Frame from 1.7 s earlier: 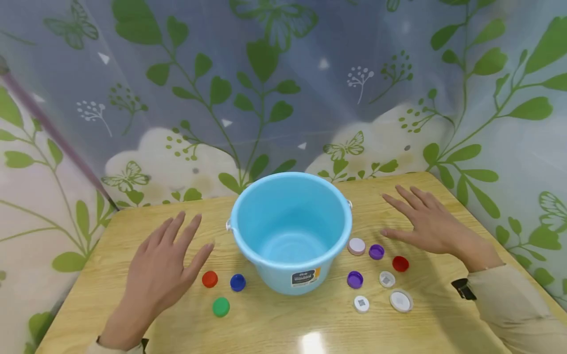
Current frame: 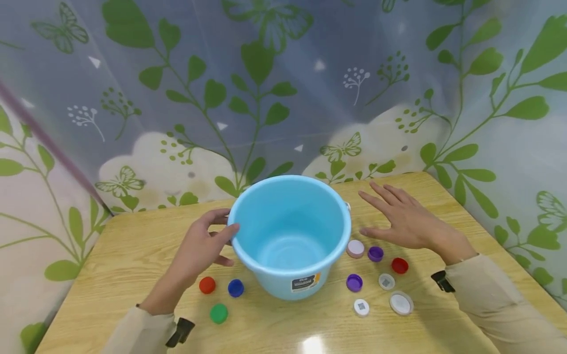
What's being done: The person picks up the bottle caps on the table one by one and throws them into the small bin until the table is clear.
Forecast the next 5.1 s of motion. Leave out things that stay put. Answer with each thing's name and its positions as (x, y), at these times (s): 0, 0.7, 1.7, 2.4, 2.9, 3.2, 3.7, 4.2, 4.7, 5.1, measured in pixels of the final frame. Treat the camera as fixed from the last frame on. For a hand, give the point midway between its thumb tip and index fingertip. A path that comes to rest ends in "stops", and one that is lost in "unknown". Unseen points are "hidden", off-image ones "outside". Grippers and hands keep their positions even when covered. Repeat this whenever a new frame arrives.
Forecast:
red bottle cap: (400, 265) (400, 265) (400, 265) (399, 263) (399, 263) (401, 258) (398, 221) (366, 191) (317, 192) (292, 204)

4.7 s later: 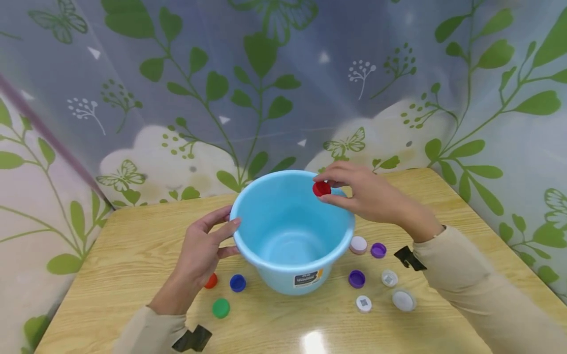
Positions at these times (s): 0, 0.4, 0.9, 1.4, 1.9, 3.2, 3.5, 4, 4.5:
red bottle cap: (322, 189) (296, 201) (290, 214) (293, 222) (295, 261) hidden hidden hidden hidden
right hand: (317, 192) (292, 205) (284, 218) (287, 225) (288, 224) (362, 189) (371, 213) (369, 243) (370, 248)

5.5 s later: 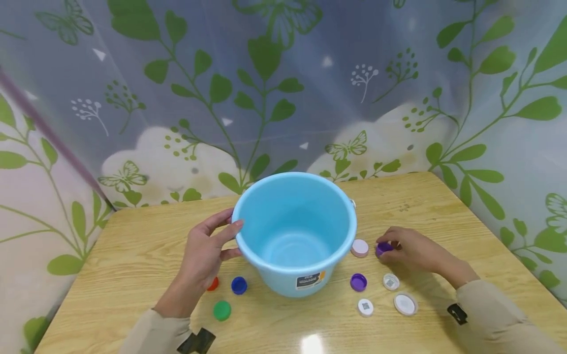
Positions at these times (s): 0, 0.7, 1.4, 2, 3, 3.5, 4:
purple bottle cap: (384, 250) (379, 195) (324, 195) (298, 211) (298, 223) (294, 254) (294, 254)
right hand: (374, 246) (368, 195) (316, 198) (292, 212) (292, 224) (293, 221) (303, 200)

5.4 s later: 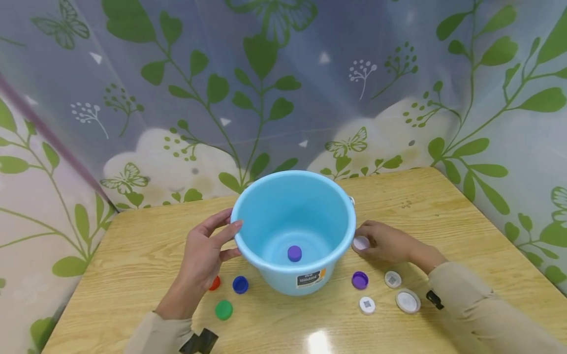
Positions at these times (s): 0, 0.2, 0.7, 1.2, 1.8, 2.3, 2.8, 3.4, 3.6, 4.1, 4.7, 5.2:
wide white bottle cap: (361, 243) (361, 242) (366, 228) (375, 194) (333, 184) (308, 195) (302, 205) (304, 206) (303, 208) (296, 237) stops
right hand: (351, 242) (351, 241) (358, 227) (365, 194) (326, 186) (302, 197) (297, 204) (299, 206) (300, 207) (301, 203) (319, 181) (357, 186)

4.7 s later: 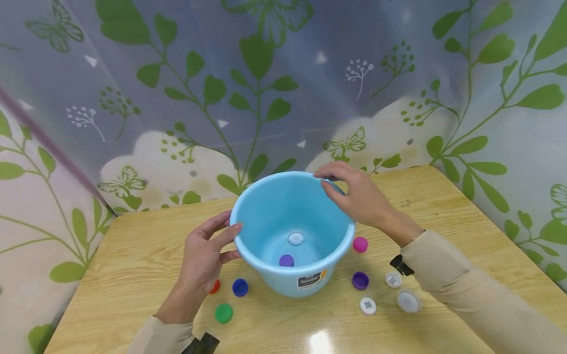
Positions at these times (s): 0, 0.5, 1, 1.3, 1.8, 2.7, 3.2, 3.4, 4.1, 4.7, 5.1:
pink bottle cap: (361, 244) (361, 244) (361, 244) (361, 244) (359, 243) (367, 213) (370, 185) (362, 181) (306, 197) (302, 210) (302, 215)
right hand: (317, 181) (356, 186) (355, 221) (353, 236) (351, 244) (358, 211) (363, 187) (355, 182) (302, 199) (297, 212) (298, 215)

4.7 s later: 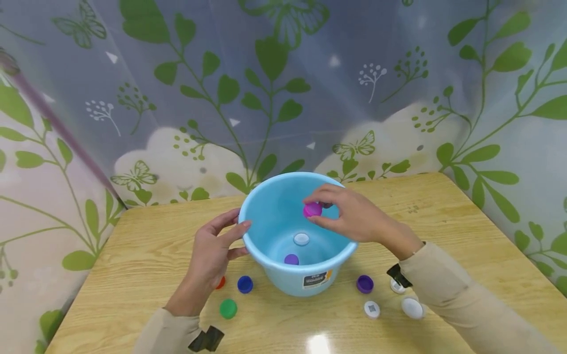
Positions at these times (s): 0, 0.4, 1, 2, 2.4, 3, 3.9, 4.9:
small white bottle cap with QR code: (398, 286) (398, 286) (398, 286) (398, 286) (398, 286) (399, 283) (398, 279) (363, 201)
right hand: (306, 212) (306, 215) (309, 209) (383, 214) (382, 256) (384, 281) (384, 278) (357, 204)

